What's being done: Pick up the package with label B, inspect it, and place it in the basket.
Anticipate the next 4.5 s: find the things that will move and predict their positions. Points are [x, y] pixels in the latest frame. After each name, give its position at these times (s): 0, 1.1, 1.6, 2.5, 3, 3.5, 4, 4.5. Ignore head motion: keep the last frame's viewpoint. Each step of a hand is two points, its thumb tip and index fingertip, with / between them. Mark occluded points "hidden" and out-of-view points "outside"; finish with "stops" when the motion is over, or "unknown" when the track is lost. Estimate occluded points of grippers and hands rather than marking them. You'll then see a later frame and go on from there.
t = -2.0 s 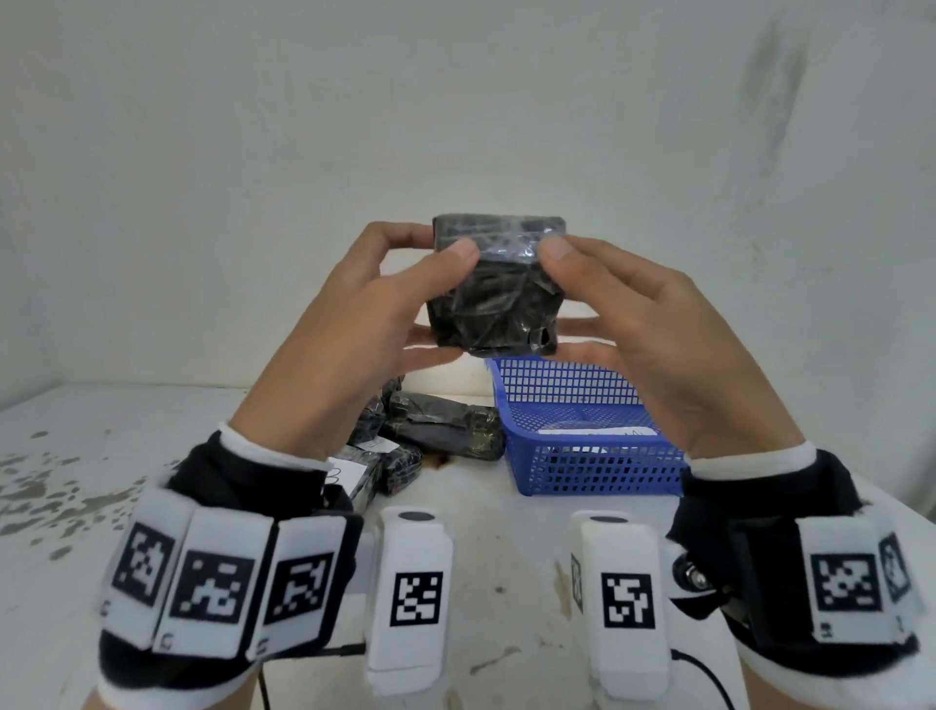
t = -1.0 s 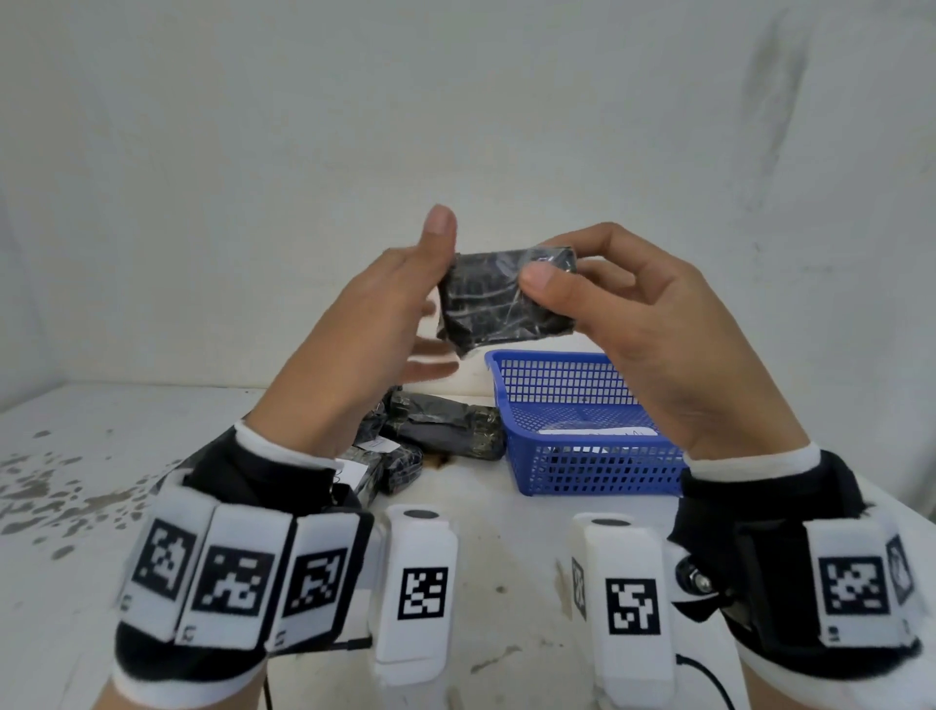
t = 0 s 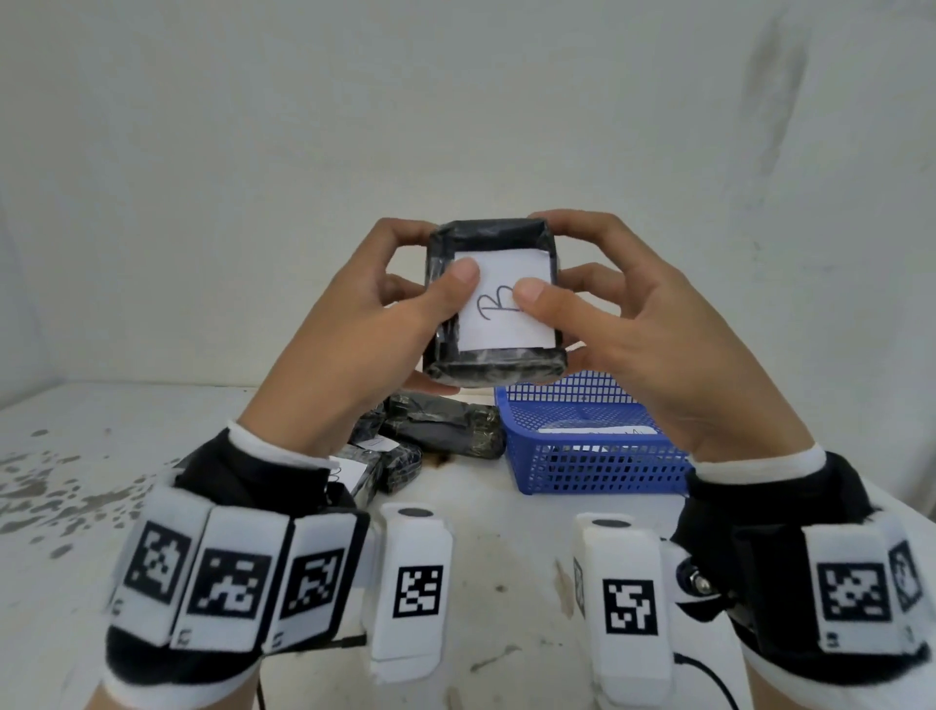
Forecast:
small square black wrapped package labeled B: [496, 302] [504, 297] [495, 302] [581, 345] [681, 400] [681, 422] stops
rectangular black wrapped package labeled B: [350, 477] [350, 477] [350, 477] [350, 477] [350, 477] [350, 477] [350, 477] [384, 444]
left hand: [481, 257]/[468, 238] [494, 278]/[482, 246] [478, 267]/[481, 245] [523, 286]/[518, 294] [531, 375]/[502, 362] [524, 383]/[499, 367] [524, 377]/[493, 368] [409, 445]/[364, 417]
right hand: [513, 287]/[521, 227] [525, 297]/[528, 203] [519, 299]/[525, 241] [587, 382]/[575, 297] [676, 409]/[694, 387] [714, 434]/[681, 409] [703, 401]/[677, 381] [599, 404]/[586, 408]

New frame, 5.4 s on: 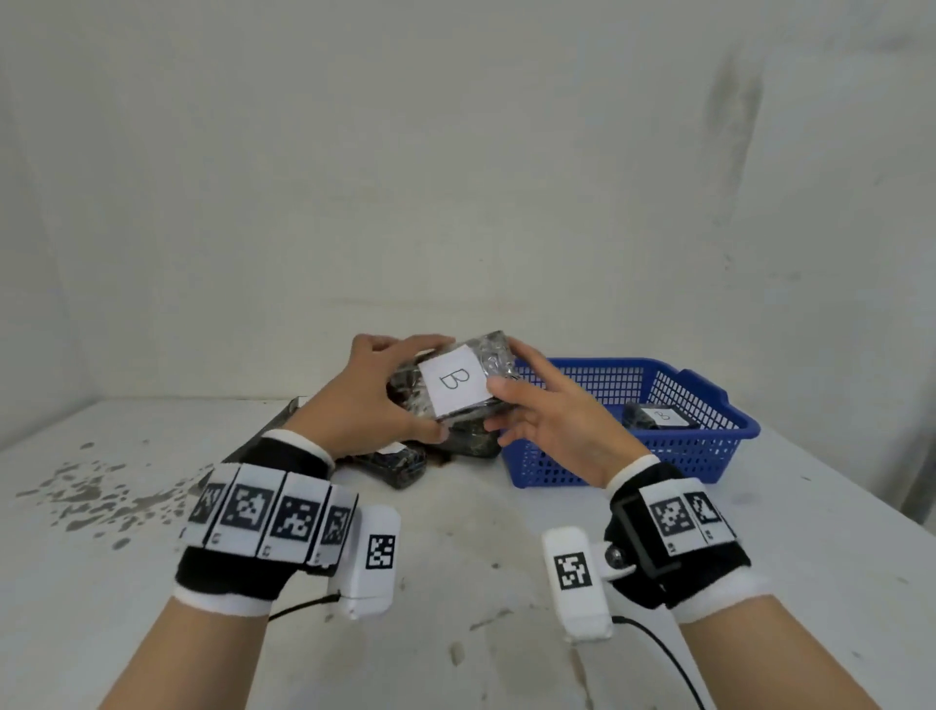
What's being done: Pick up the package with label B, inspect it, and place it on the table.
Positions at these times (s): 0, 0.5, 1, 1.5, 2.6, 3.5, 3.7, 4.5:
rectangular black wrapped package labeled B: [455, 381] [483, 322] [482, 323] [485, 317] [482, 331] [479, 308] [472, 312] [474, 318]
left hand: [448, 430]/[451, 337] [456, 334]/[434, 272] [484, 329]/[429, 251] [449, 308]/[433, 251] [477, 294]/[446, 267] [450, 295]/[423, 251] [441, 291]/[432, 271] [430, 275]/[434, 279]
right hand: [490, 383]/[491, 335] [519, 329]/[524, 278] [500, 339]/[511, 276] [508, 318]/[515, 272] [500, 327]/[509, 283] [510, 299]/[523, 262] [504, 305]/[513, 262] [506, 304]/[500, 278]

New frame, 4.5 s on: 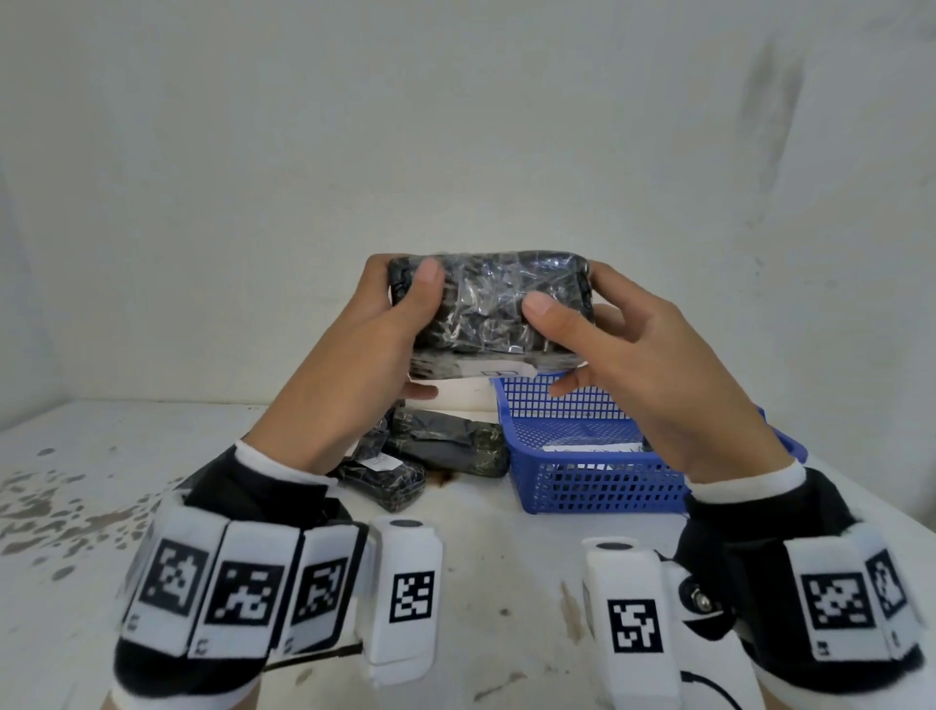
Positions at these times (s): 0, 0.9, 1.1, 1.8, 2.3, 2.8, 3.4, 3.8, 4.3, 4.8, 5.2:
rectangular black wrapped package labeled B: [491, 312] [503, 323] [503, 318] [509, 304] [508, 309] [500, 323] [502, 315] [501, 301] [508, 320] [494, 318] [506, 323]
left hand: [437, 257]/[442, 264] [456, 257]/[454, 280] [462, 264]/[454, 266] [477, 300]/[454, 250] [482, 279]/[466, 229] [471, 273]/[462, 261] [475, 283]/[426, 230] [457, 273]/[439, 254] [456, 256]/[466, 258] [480, 293]/[453, 270] [472, 261]/[465, 273]
right hand: [536, 294]/[523, 265] [512, 299]/[526, 282] [516, 312]/[561, 226] [533, 307]/[561, 227] [534, 288]/[546, 242] [548, 275]/[537, 275] [527, 309]/[557, 217] [546, 289]/[551, 229] [561, 273]/[561, 274] [507, 324]/[534, 259] [527, 299]/[540, 274]

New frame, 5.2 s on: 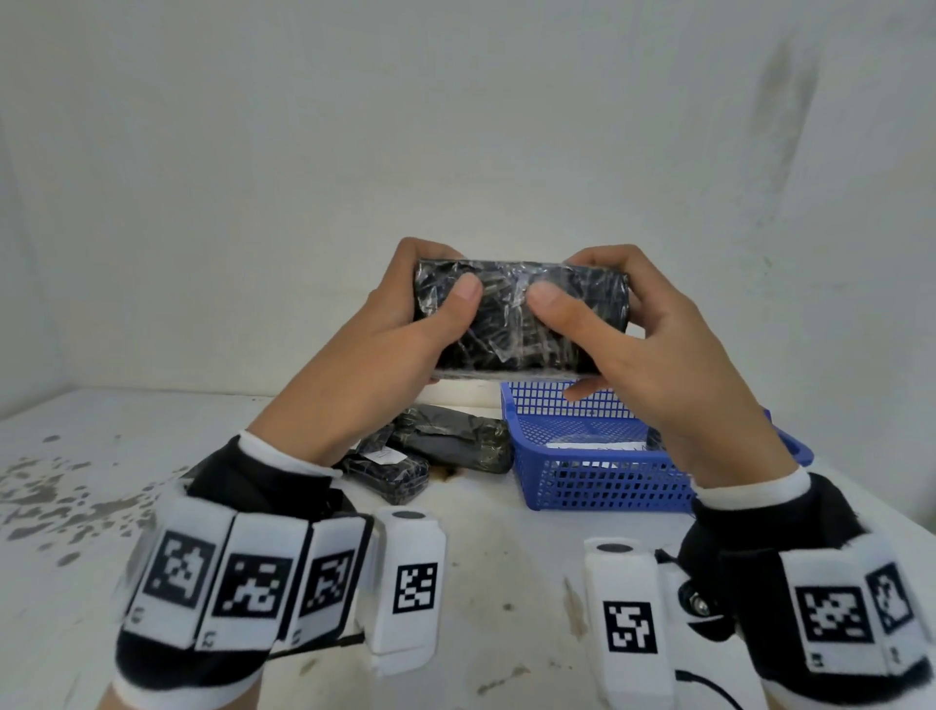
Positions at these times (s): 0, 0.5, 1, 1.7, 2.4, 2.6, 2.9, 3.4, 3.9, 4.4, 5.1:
rectangular black wrapped package labeled B: [519, 318] [518, 302] [514, 304] [502, 303] [505, 324] [505, 317] [506, 305] [511, 306] [512, 319] [506, 313] [498, 301]
left hand: [487, 254]/[478, 266] [507, 303]/[468, 248] [522, 319]/[455, 232] [442, 255]/[445, 236] [472, 258]/[431, 232] [474, 284]/[434, 229] [480, 278]/[440, 232] [478, 267]/[457, 250] [480, 247]/[463, 271] [491, 266]/[464, 265] [480, 271]/[444, 233]
right hand: [543, 293]/[553, 269] [563, 270]/[580, 222] [532, 307]/[555, 233] [561, 273]/[549, 233] [551, 284]/[543, 253] [551, 284]/[554, 224] [536, 289]/[559, 218] [548, 284]/[555, 226] [559, 274]/[553, 286] [537, 297]/[551, 258] [530, 286]/[550, 233]

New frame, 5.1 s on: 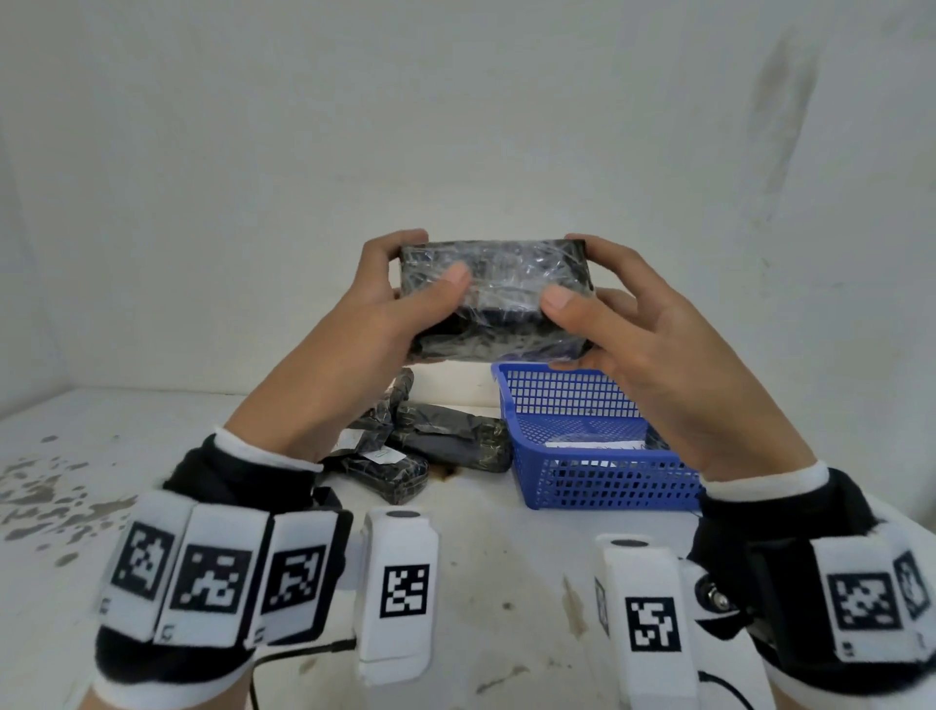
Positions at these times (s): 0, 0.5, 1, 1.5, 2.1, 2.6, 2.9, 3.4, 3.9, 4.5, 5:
rectangular black wrapped package labeled B: [497, 300] [498, 313] [504, 319] [511, 298] [526, 302] [508, 310] [509, 316] [513, 301] [513, 300] [518, 322] [499, 323]
left hand: [479, 270]/[443, 232] [458, 265]/[449, 256] [485, 253]/[458, 248] [476, 274]/[455, 240] [505, 285]/[478, 252] [461, 254]/[466, 263] [486, 272]/[469, 272] [479, 297]/[435, 237] [499, 290]/[442, 247] [478, 265]/[452, 225] [516, 357]/[487, 242]
right hand: [529, 285]/[549, 232] [524, 303]/[543, 258] [527, 308]/[553, 258] [561, 291]/[586, 214] [529, 298]/[585, 228] [564, 267]/[553, 252] [553, 273]/[551, 265] [546, 279]/[577, 195] [544, 296]/[562, 233] [548, 296]/[579, 286] [534, 281]/[524, 234]

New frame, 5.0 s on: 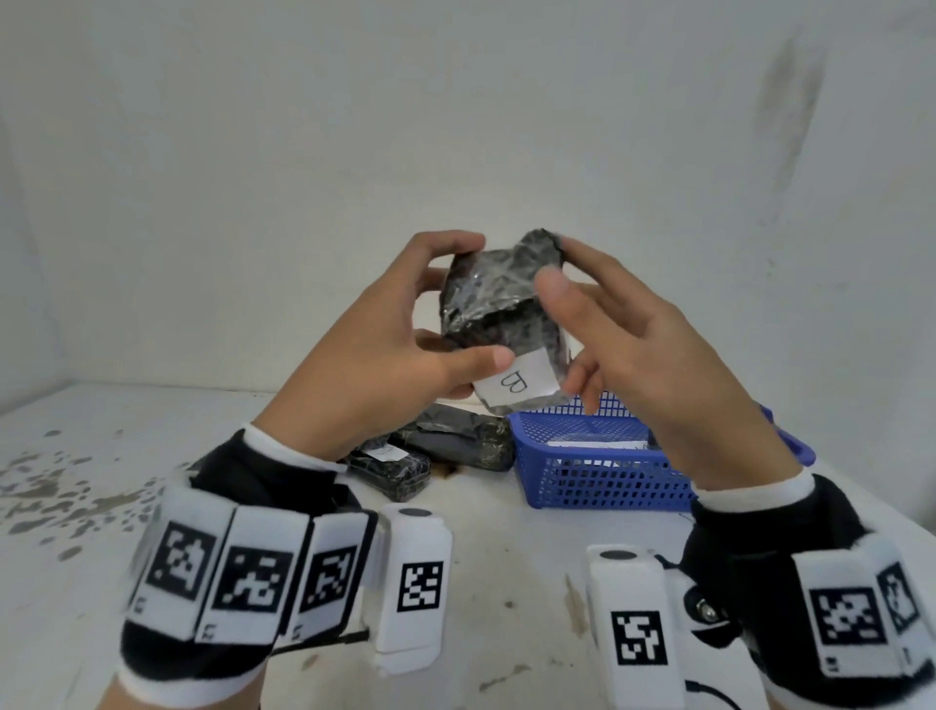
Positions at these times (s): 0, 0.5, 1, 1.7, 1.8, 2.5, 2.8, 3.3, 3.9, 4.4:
rectangular black wrapped package labeled B: [506, 321] [519, 318] [515, 332] [518, 310] [521, 321] [519, 328] [515, 314] [513, 317] [521, 322] [511, 294]
left hand: [523, 355]/[495, 239] [519, 290]/[504, 261] [481, 245]/[483, 290] [522, 306]/[476, 228] [519, 308]/[480, 230] [501, 286]/[477, 216] [504, 281]/[494, 228] [485, 283]/[486, 266] [469, 239]/[478, 282] [487, 284]/[468, 226]
right hand: [543, 278]/[532, 231] [536, 305]/[538, 244] [526, 301]/[530, 275] [523, 314]/[564, 206] [531, 309]/[563, 199] [524, 300]/[547, 224] [531, 299]/[538, 237] [534, 301]/[532, 253] [538, 303]/[539, 266] [528, 309]/[564, 205]

